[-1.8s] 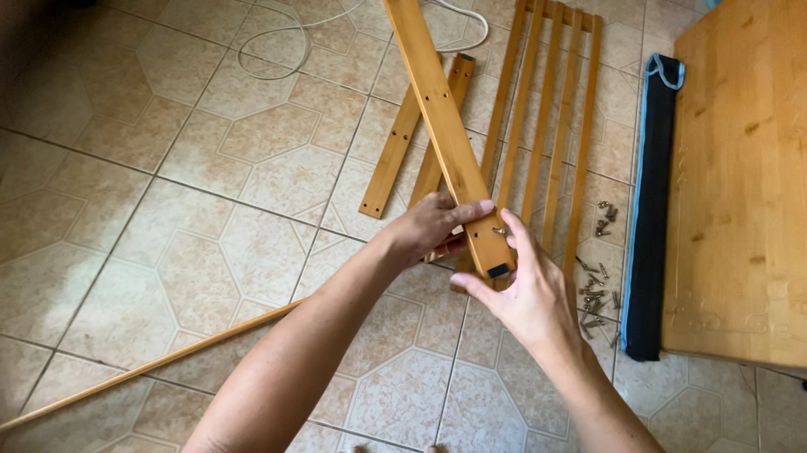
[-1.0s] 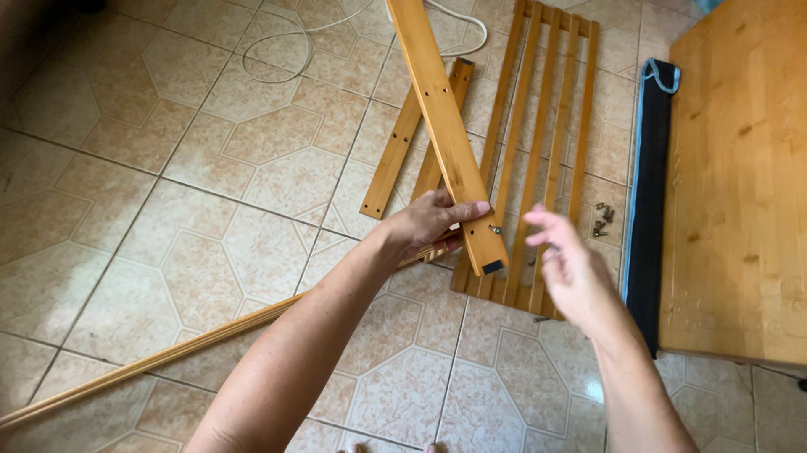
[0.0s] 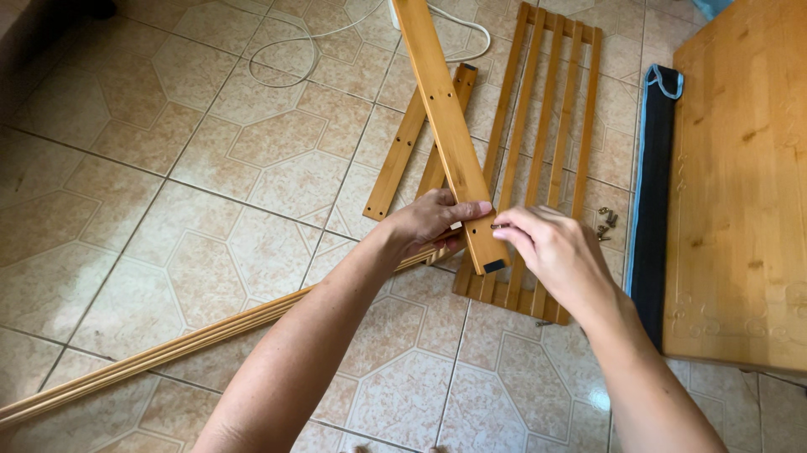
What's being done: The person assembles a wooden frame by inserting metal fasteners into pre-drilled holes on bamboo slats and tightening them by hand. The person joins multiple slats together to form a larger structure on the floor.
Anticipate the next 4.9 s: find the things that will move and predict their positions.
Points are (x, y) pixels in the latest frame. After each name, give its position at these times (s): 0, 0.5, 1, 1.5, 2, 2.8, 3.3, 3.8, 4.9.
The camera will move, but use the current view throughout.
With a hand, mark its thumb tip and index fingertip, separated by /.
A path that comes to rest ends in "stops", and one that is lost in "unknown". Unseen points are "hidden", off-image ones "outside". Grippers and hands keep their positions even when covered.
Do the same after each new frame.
silver hex key: hidden hidden hidden (542, 247) (542, 236) (543, 217) (524, 235) (536, 216) (501, 215)
right hand: (498, 231)/(500, 222) (490, 219)/(498, 216) (495, 228)/(491, 210) (552, 224)/(539, 192) (542, 239)/(534, 228) (540, 222)/(551, 189) (535, 221)/(526, 200) (540, 222)/(529, 207) (508, 215)/(504, 212)

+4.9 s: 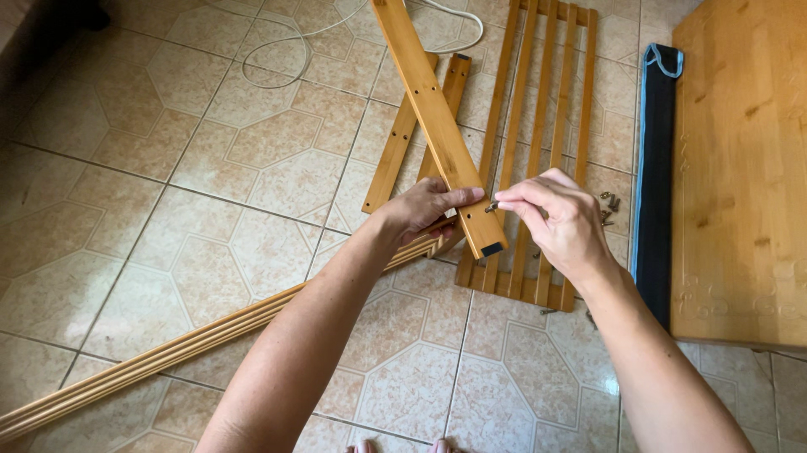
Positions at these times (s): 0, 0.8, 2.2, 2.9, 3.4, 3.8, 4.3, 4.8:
silver hex key: (498, 203) (501, 205) (496, 205) (504, 223) (510, 237) (493, 166) (500, 193) (508, 210)
right hand: (506, 202)/(501, 200) (514, 205)/(509, 198) (504, 205)/(499, 204) (511, 209)/(481, 202) (517, 221)/(485, 213) (489, 176)/(478, 147) (517, 199)/(502, 185) (494, 225)/(509, 195)

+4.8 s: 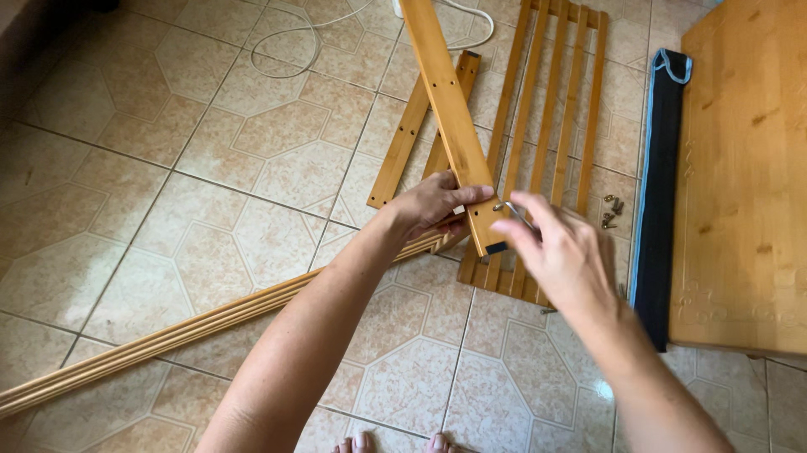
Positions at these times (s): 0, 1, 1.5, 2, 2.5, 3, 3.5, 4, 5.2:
silver hex key: (517, 213) (514, 214) (508, 214) (503, 217) (506, 191) (506, 219) (504, 212) (516, 199) (481, 171)
left hand: (488, 190)/(488, 197) (485, 182)/(485, 161) (485, 182)/(482, 161) (481, 179)/(479, 161) (484, 183)/(485, 163) stops
right hand: (503, 227)/(518, 198) (494, 225)/(510, 186) (511, 238)/(512, 231) (529, 250)/(502, 241) (501, 158)/(499, 157) (513, 246)/(519, 239) (503, 244)/(499, 237) (536, 180)/(542, 190) (485, 183)/(489, 162)

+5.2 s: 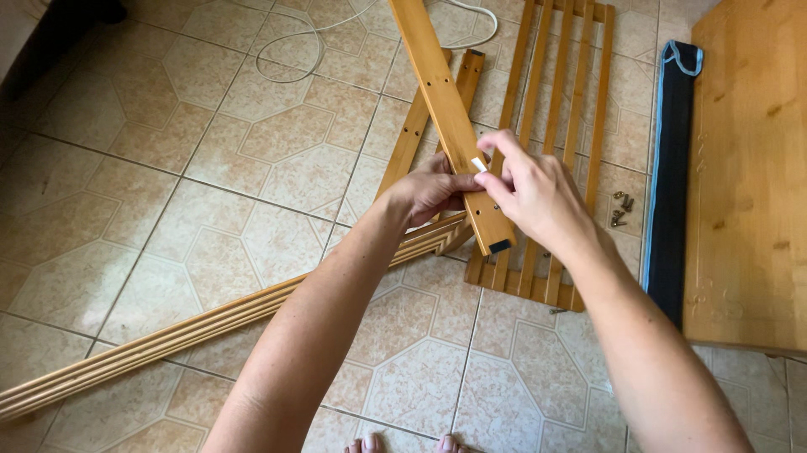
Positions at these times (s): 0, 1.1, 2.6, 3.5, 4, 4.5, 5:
wide bamboo plank with black end cap: (445, 103) (443, 105) (446, 102) (447, 104) (422, 101) (438, 95) (435, 96)
silver hex key: (480, 166) (500, 197) (501, 202) (511, 216) (512, 196) (502, 195) (500, 199)
metal screw: (498, 206) (497, 203) (496, 203) (499, 204) (501, 189) (492, 189) (494, 192)
left hand: (485, 177)/(485, 160) (480, 169)/(481, 164) (482, 168)/(482, 158) (487, 173)/(479, 161) (477, 166)/(465, 161) (473, 170)/(457, 142) (476, 172)/(458, 141)
right hand: (485, 178)/(488, 157) (499, 179)/(495, 178) (500, 206)/(513, 237) (471, 222)/(504, 196) (476, 216)/(511, 208) (495, 202)/(513, 172) (501, 208)/(499, 188)

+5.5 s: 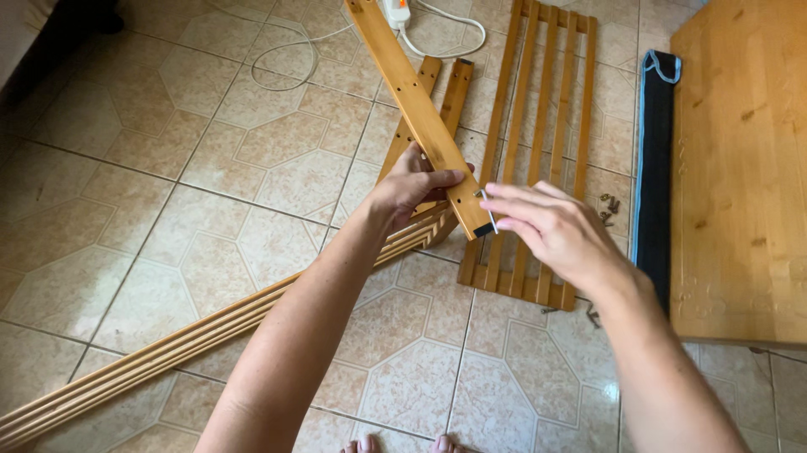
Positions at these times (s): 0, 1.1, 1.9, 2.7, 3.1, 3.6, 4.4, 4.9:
slatted bamboo shelf panel: (208, 327) (209, 323) (211, 320) (204, 325) (206, 324) (207, 323) (231, 313) (249, 311)
silver hex key: (490, 213) (463, 226) (471, 206) (468, 219) (467, 219) (535, 213) hidden hidden
metal screw: (478, 194) hidden (475, 194) hidden hidden (477, 199) (458, 194) (457, 191)
left hand: (461, 173)/(443, 147) (459, 172)/(447, 144) (460, 174)/(445, 143) (460, 175)/(447, 143) (453, 163)/(456, 161) (457, 167)/(454, 163) (442, 173)/(439, 162) (442, 171)/(439, 159)
right hand: (497, 222)/(483, 206) (464, 220)/(472, 209) (455, 216)/(477, 189) (462, 199)/(464, 190) (474, 193)/(473, 191) (522, 173)/(507, 163) (573, 241)/(576, 237) (534, 313)/(539, 306)

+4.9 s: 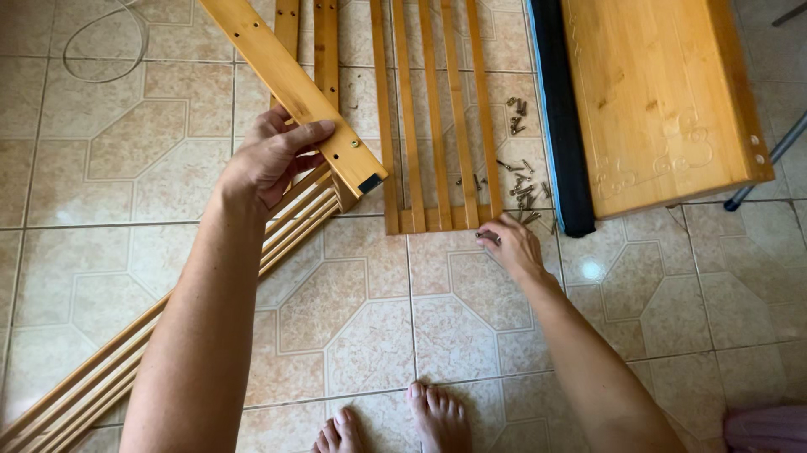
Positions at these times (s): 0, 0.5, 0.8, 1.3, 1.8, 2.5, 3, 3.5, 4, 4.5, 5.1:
slatted bamboo shelf panel: (145, 342) (131, 350) (108, 365) (102, 372) (106, 364) (96, 358) stops
silver hex key: hidden hidden hidden hidden hidden hidden (387, 110) (349, 144) (351, 145) stops
metal screw: (356, 143) (358, 142) (368, 142) hidden hidden (368, 138) (366, 140) hidden hidden hidden (372, 143)
metal screw: (485, 235) (432, 189) (365, 131) hidden hidden (351, 145) (351, 143) (348, 149) (350, 150) stops
left hand: (329, 125)/(326, 111) (328, 123)/(324, 107) (338, 120)/(335, 101) (342, 118)/(335, 101) (343, 119)/(325, 90) (352, 173)/(344, 142) (351, 155)/(346, 147) (352, 159)/(348, 151) stops
right hand: (482, 244)/(485, 236) (453, 180)/(452, 161) (365, 142)/(365, 122) (342, 154)/(342, 144) (350, 147)/(351, 140) (371, 151)/(350, 133) (389, 108)/(393, 85) (345, 135)/(348, 131) (345, 134)/(350, 132) (347, 135)/(360, 130) (371, 128)/(348, 136)

